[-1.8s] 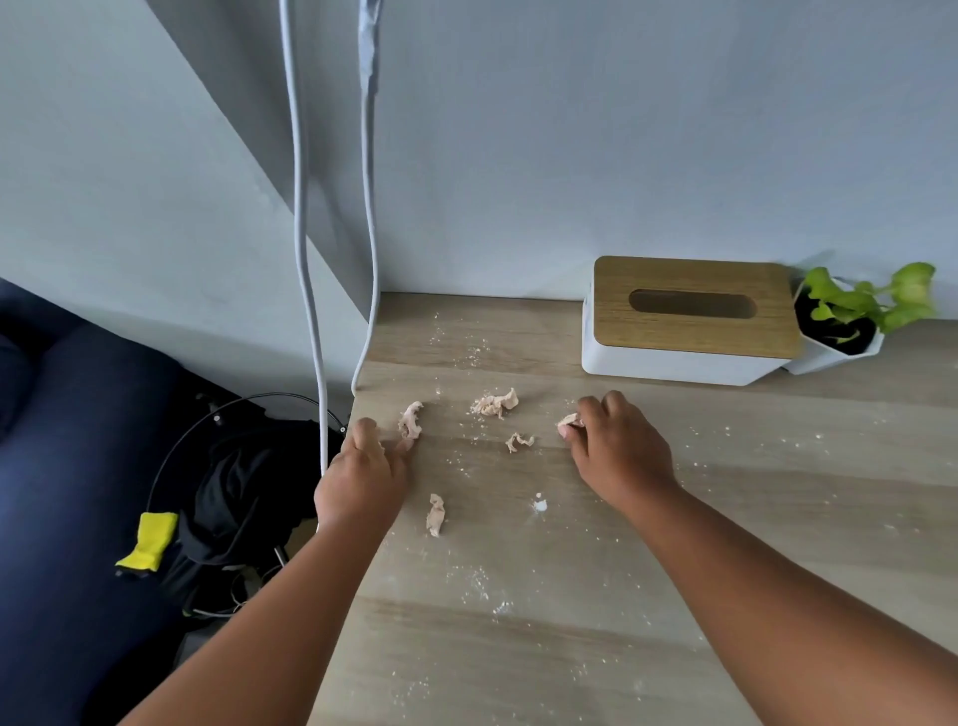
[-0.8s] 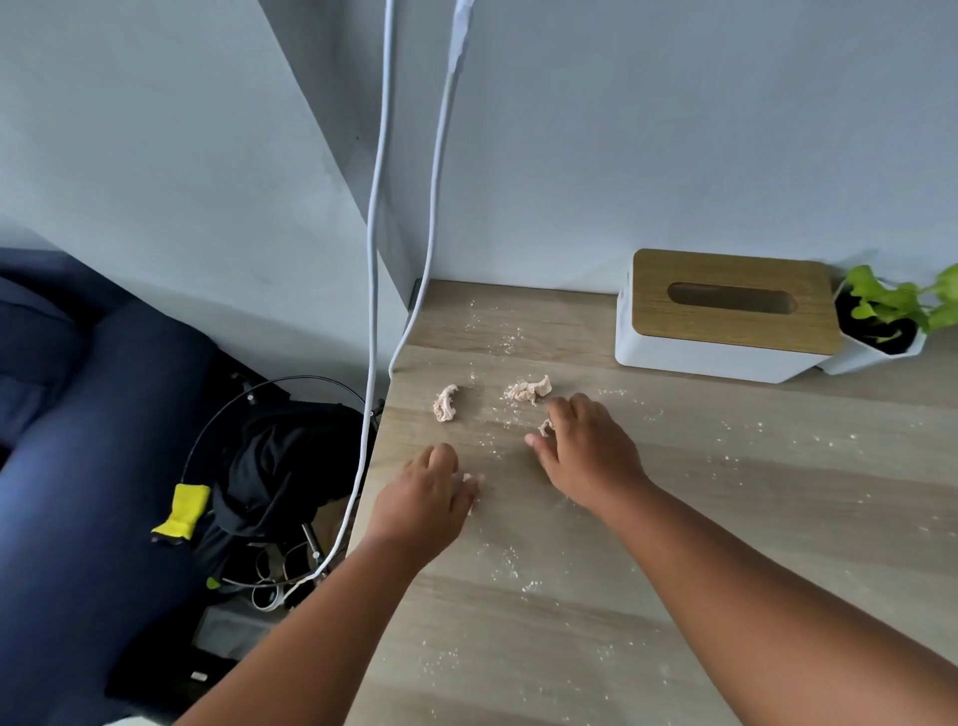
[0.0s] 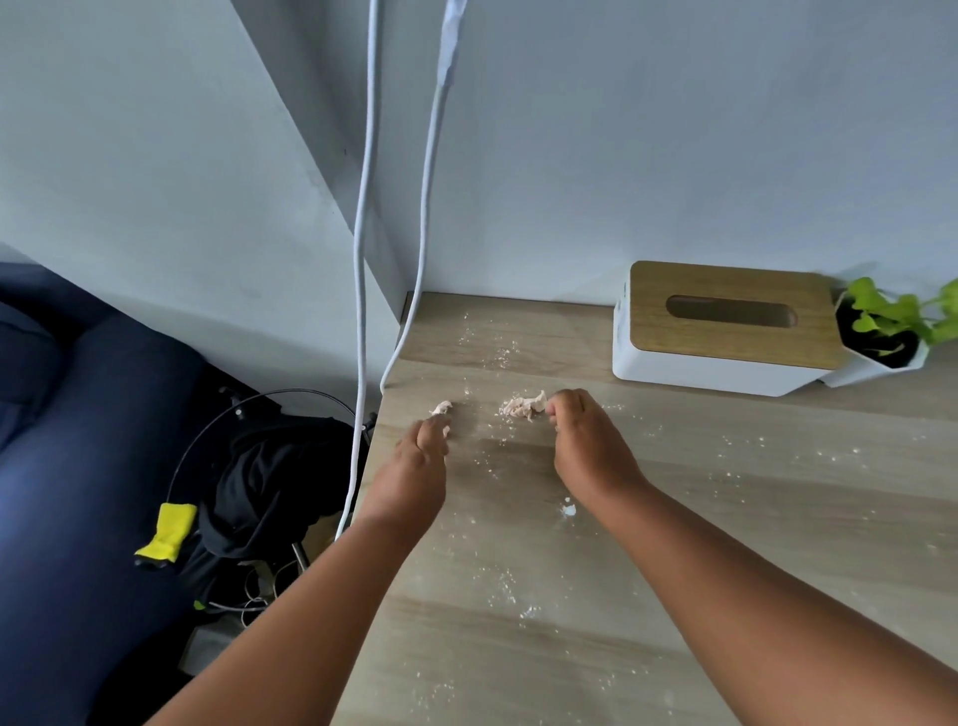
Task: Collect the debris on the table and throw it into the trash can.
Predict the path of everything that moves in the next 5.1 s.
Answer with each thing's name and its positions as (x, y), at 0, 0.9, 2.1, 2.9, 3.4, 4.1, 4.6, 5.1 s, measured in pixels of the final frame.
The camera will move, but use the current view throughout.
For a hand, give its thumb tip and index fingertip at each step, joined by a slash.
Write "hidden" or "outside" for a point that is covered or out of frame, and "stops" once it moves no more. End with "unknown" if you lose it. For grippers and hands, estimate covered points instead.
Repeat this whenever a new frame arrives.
pale food scraps: (442, 413) (453, 418) (473, 453) (591, 519) outside outside outside outside
pale food scraps: (524, 406) (512, 409) (618, 465) (764, 578) outside outside outside outside
left hand: (425, 455)/(442, 422) (454, 415)/(437, 421) (474, 433)/(475, 448) (589, 519)/(602, 511) (848, 647)/(846, 697) outside outside outside
right hand: (582, 441)/(552, 413) (517, 415)/(531, 404) (631, 475)/(607, 469) (767, 580)/(741, 553) outside outside outside outside

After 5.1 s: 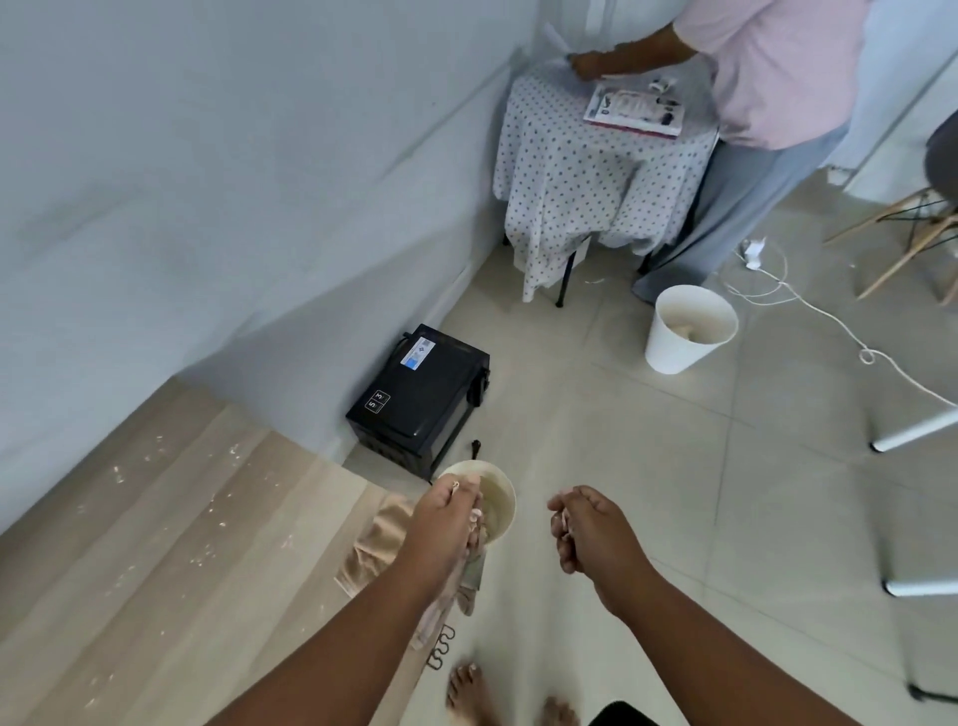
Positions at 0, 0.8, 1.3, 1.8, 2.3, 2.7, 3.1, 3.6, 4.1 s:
pale food scraps: (474, 516) (512, 449) (503, 465) (496, 485) (485, 494) (475, 497) (481, 484) stops
pale food scraps: (564, 521) (555, 413) (547, 430) (517, 458) (508, 475) (497, 478) (486, 481) stops
left hand: (470, 485)/(479, 507) (496, 432)/(507, 449) (494, 470)/(497, 463) (489, 490)/(493, 481) (485, 499)/(483, 488) (471, 498)/(466, 494) (471, 500)/(459, 502) (475, 493)/(465, 492) (491, 453)/(488, 450)
right hand: (564, 497)/(549, 514) (546, 399)/(545, 411) (545, 423)/(541, 428) (515, 454)/(512, 456) (513, 478)/(510, 474) (498, 478)/(494, 473) (496, 476)/(493, 469) (505, 461)/(498, 457) (506, 418)/(500, 417)

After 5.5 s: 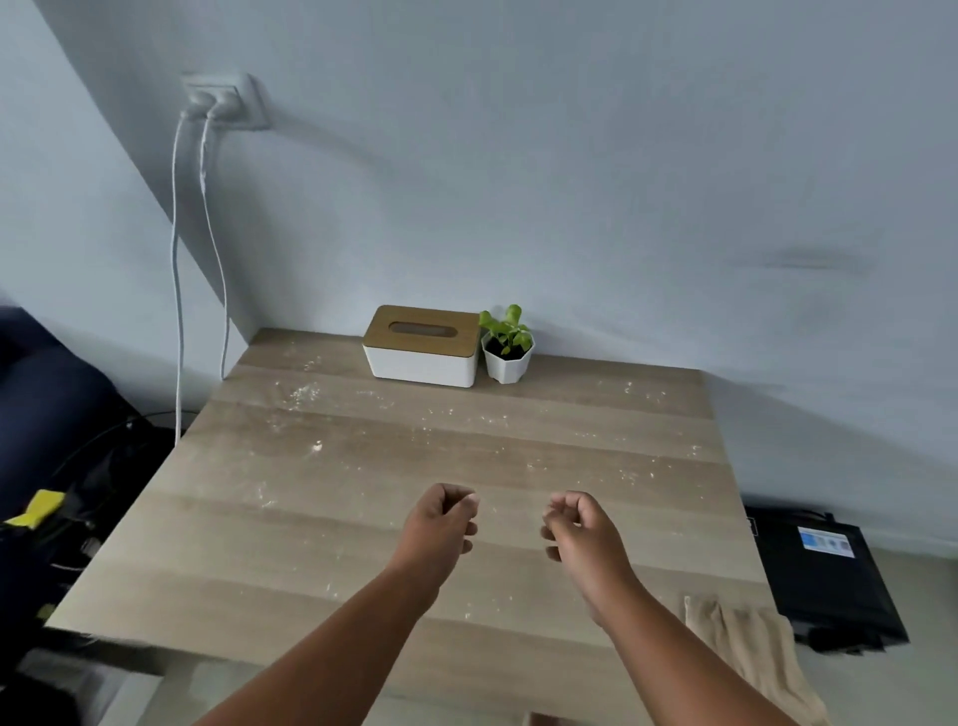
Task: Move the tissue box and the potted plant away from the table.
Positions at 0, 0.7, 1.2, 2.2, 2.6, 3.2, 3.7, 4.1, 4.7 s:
small plant in white pot: (507, 349) (507, 349) (507, 349) (508, 357) (522, 355) (605, 356) (675, 357) (684, 366) (684, 364)
left hand: (469, 500)/(472, 502) (441, 381)/(441, 376) (452, 340)/(455, 323) (458, 338)/(456, 319) stops
right hand: (550, 511)/(548, 502) (487, 401)/(519, 387) (487, 375)/(530, 356) (488, 353)/(526, 338) (504, 357)/(542, 337) (583, 363)/(624, 343) (647, 361)/(692, 352) (656, 368)/(703, 366) (653, 371)/(706, 368)

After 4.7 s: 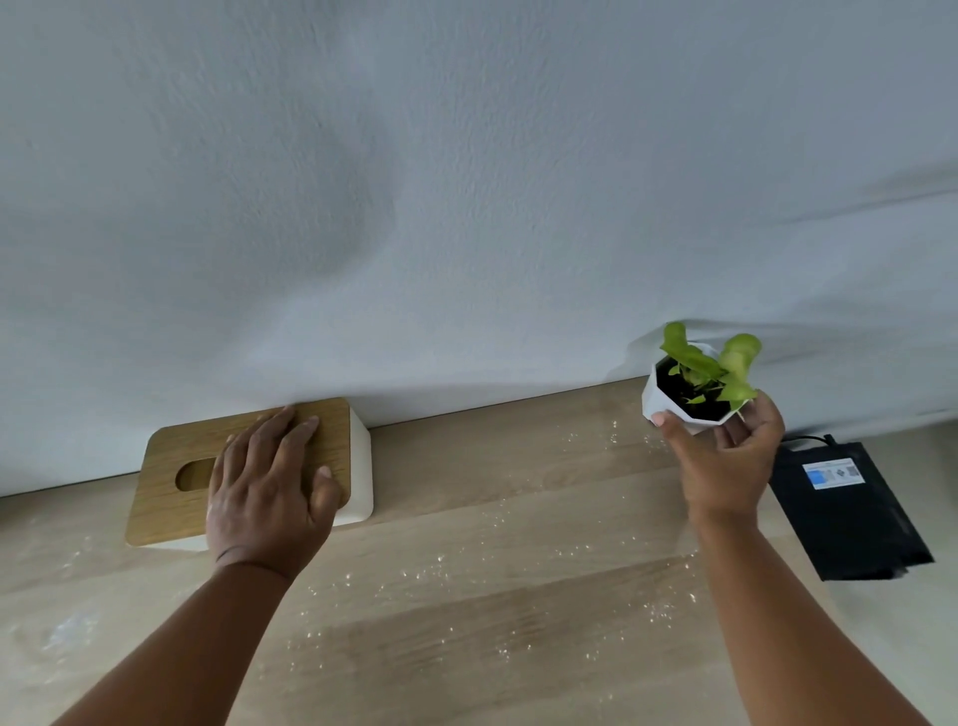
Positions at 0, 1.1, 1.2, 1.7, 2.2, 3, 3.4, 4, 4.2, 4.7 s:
white tissue box with wooden lid: (249, 475) (249, 475) (249, 475) (247, 480) (277, 494) (525, 455) (563, 432) (563, 422) stops
left hand: (320, 473)/(305, 428) (181, 526)/(116, 461) (181, 534)/(119, 470) (184, 541)/(114, 490) (209, 561)/(139, 501) (471, 513)/(430, 451) (512, 490)/(473, 431) (514, 475)/(478, 419) (516, 473)/(478, 418) (515, 477)/(464, 427)
right hand: (658, 418)/(735, 388) (258, 550)/(365, 447) (249, 539)/(361, 439) (277, 523)/(343, 449) (315, 549)/(376, 470) (585, 502)/(633, 426) (625, 475)/(666, 404) (623, 458)/(664, 394) (625, 453)/(668, 386) (629, 461)/(670, 391)

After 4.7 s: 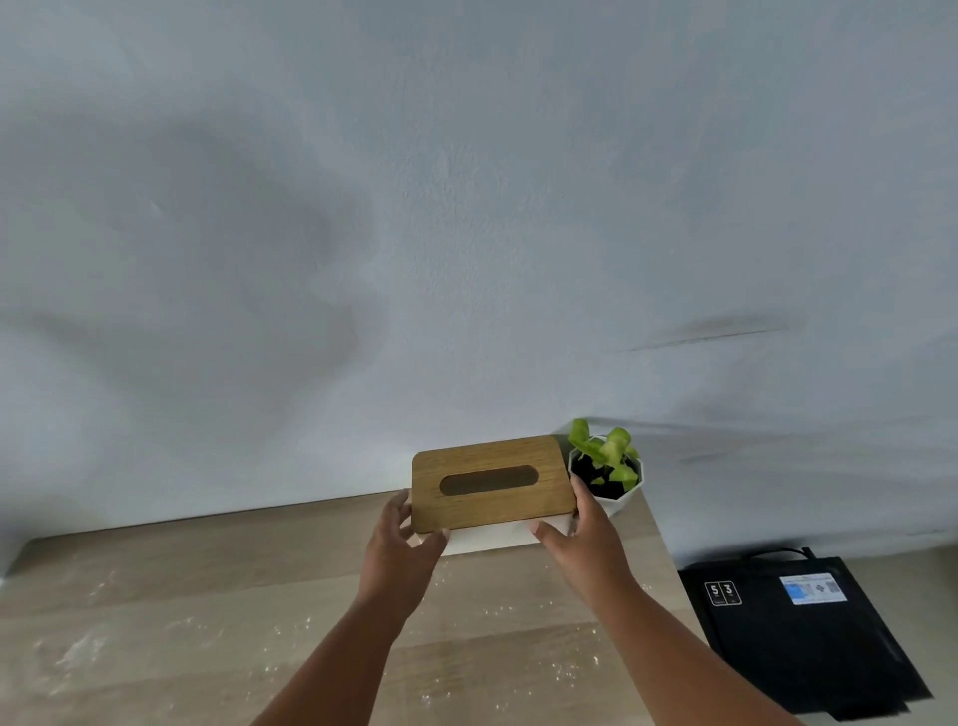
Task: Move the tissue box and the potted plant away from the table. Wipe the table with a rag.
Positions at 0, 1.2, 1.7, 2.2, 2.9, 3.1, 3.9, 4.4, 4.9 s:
left hand: (444, 532)/(411, 491) outside outside outside outside outside outside outside outside
right hand: (533, 523)/(572, 471) outside outside outside outside/(607, 684) outside outside outside/(631, 715) outside

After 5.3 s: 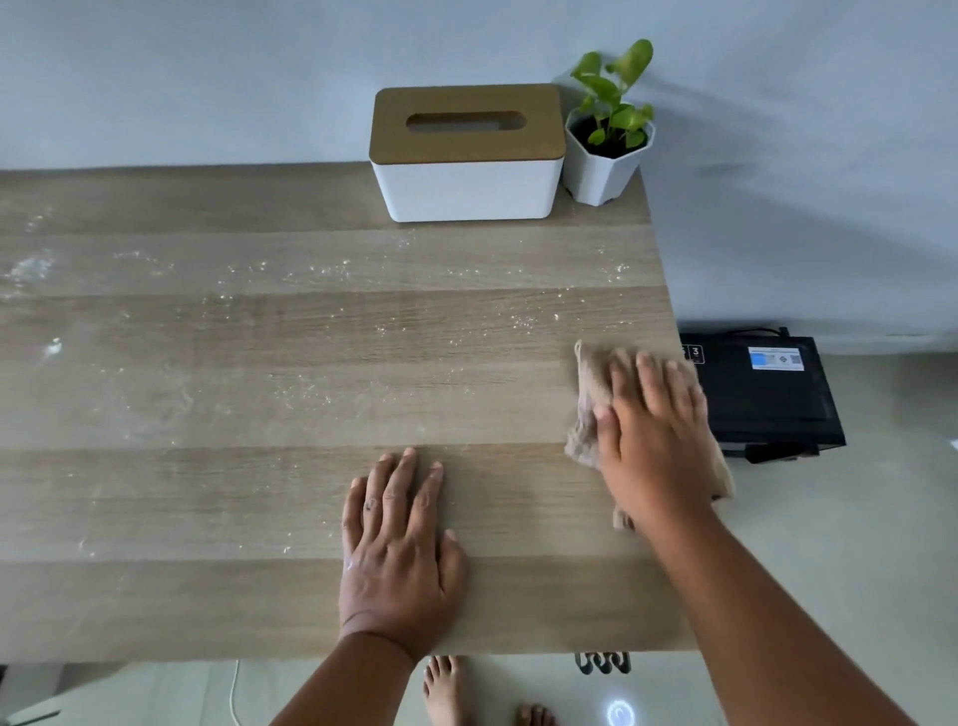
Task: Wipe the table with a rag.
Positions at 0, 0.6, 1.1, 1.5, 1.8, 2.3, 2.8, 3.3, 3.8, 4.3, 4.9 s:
beige rag: (648, 425) (624, 442) (527, 368) (636, 372) (564, 291) (594, 316) (481, 377) (468, 301) (577, 330) (516, 435) (498, 401)
right hand: (609, 411)/(621, 370) (579, 442)/(580, 396) (480, 375)/(486, 330) (591, 362)/(606, 319) (519, 281)/(534, 244) (554, 305)/(582, 271) (456, 390)/(454, 347) (425, 295)/(442, 257) (537, 324)/(552, 286) (489, 455)/(489, 404) (452, 415)/(470, 365)

